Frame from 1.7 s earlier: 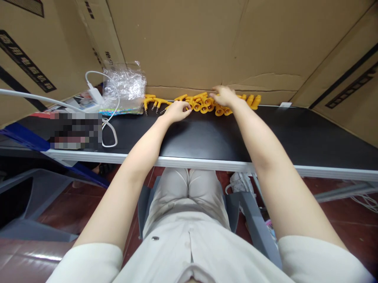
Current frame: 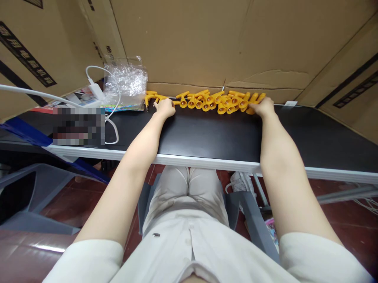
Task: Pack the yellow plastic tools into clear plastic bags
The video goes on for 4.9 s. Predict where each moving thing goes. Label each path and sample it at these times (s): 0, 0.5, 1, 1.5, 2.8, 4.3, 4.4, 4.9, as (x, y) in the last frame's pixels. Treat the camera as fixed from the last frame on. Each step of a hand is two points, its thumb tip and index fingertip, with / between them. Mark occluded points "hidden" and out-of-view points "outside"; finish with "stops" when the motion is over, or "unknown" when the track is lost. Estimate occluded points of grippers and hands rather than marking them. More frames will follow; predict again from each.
yellow T-handle corkscrew: (174, 103) (175, 111) (186, 111) (187, 108) (191, 104) (190, 99) stops
yellow plastic corkscrew sleeve: (252, 109) (251, 113) (231, 116) (210, 110) (208, 104) (209, 97) stops
left hand: (172, 110)/(175, 108) (174, 115)/(178, 108) (177, 114)/(183, 110) (180, 113)/(186, 106) (187, 109)/(190, 104) (188, 105)/(190, 99) (189, 105)/(189, 99) (191, 105)/(190, 100)
right hand: (248, 106)/(255, 104) (247, 110)/(257, 106) (227, 120)/(230, 113) (212, 116)/(210, 110) (203, 108)/(210, 103) (214, 87)/(209, 99) (209, 95)/(210, 93) (208, 95)/(211, 99)

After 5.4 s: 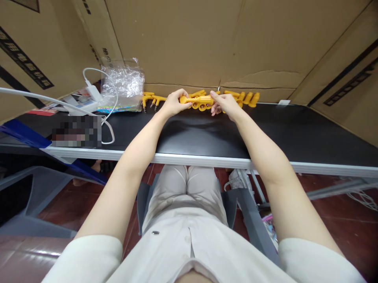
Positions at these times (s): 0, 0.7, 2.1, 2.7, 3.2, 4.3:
left hand: (189, 106)/(188, 100) (189, 105)/(188, 98) (188, 106)/(190, 99) (193, 106)/(193, 89) (186, 111)/(187, 113) (187, 112)/(188, 114)
right hand: (208, 87)/(208, 102) (202, 101)/(205, 96) (208, 84)/(206, 103) (215, 78)/(209, 95) unknown

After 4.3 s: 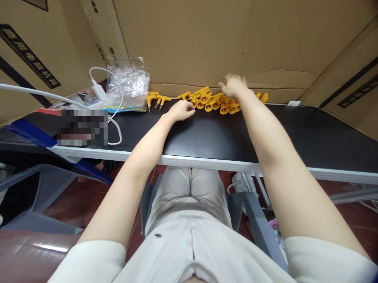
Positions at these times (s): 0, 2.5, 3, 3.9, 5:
yellow T-handle corkscrew: (164, 99) (162, 99) (179, 111) (190, 107) (194, 105)
yellow plastic corkscrew sleeve: hidden (251, 118) (221, 116) (212, 108) (211, 106)
left hand: (192, 113)/(194, 115) (177, 111)/(175, 108) (177, 114)/(173, 105) (185, 111)/(186, 107) (190, 109)/(192, 105)
right hand: (219, 84)/(223, 78) (232, 100)/(243, 102) (215, 112)/(222, 112) (209, 114)/(211, 108) (204, 113)/(208, 101)

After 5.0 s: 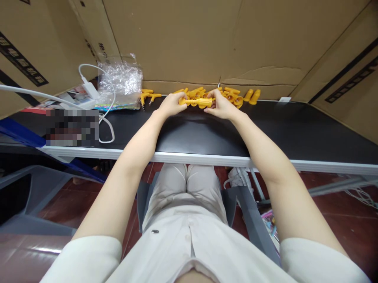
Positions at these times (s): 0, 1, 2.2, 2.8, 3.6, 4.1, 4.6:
yellow T-handle corkscrew: (188, 102) (190, 99) (189, 97) (189, 97) (228, 33) (203, 86) (203, 87)
yellow plastic corkscrew sleeve: (204, 102) (206, 99) (205, 97) (205, 97) (238, 47) (209, 92) (209, 91)
left hand: (184, 106)/(187, 102) (185, 103)/(188, 97) (188, 102)/(188, 95) (189, 103)/(188, 95) (190, 118)/(191, 111) stops
right hand: (198, 110)/(202, 98) (206, 83)/(207, 99) (204, 88)/(208, 97) (205, 86)/(206, 97) (208, 70)/(210, 71) (202, 98)/(204, 85) unknown

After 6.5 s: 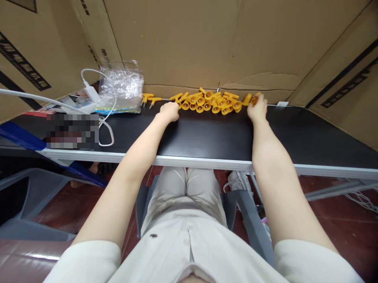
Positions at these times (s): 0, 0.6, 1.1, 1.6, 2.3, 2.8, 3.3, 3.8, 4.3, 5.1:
yellow T-handle corkscrew: hidden (180, 117) (179, 105) (181, 102) (186, 102) (185, 98) stops
yellow plastic corkscrew sleeve: (255, 100) (253, 90) (204, 100) (202, 98) (202, 102) (202, 98) stops
left hand: (176, 116)/(176, 112) (172, 117)/(176, 110) (171, 110)/(174, 104) (183, 107)/(183, 105) (186, 106)/(183, 102) (188, 103)/(184, 98) (189, 102)/(184, 97) (187, 103)/(185, 96) (188, 102)/(185, 95) (185, 102)/(184, 95)
right hand: (250, 105)/(251, 97) (248, 92)/(249, 87) (200, 104)/(204, 93) (198, 105)/(200, 95) (199, 95)/(204, 101) (203, 92)/(205, 102) (201, 96)/(204, 91) (202, 92)/(202, 97) (203, 86)/(202, 98) (199, 98)/(203, 98)

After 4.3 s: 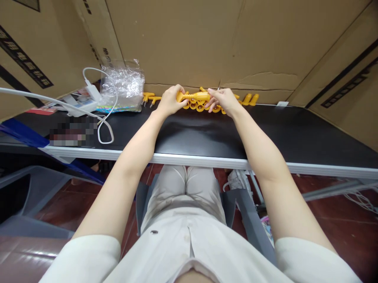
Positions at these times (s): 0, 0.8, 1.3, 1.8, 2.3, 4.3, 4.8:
left hand: (188, 102)/(186, 94) (185, 101)/(185, 94) (185, 101)/(184, 95) (186, 101)/(184, 94) (186, 100)/(184, 93) (174, 107)/(173, 102) (159, 103)/(151, 99)
right hand: (204, 85)/(202, 97) (199, 97)/(203, 97) (203, 87)/(205, 97) (202, 85)/(204, 96) (202, 82)/(202, 97) (246, 100)/(254, 96) (249, 103)/(254, 101)

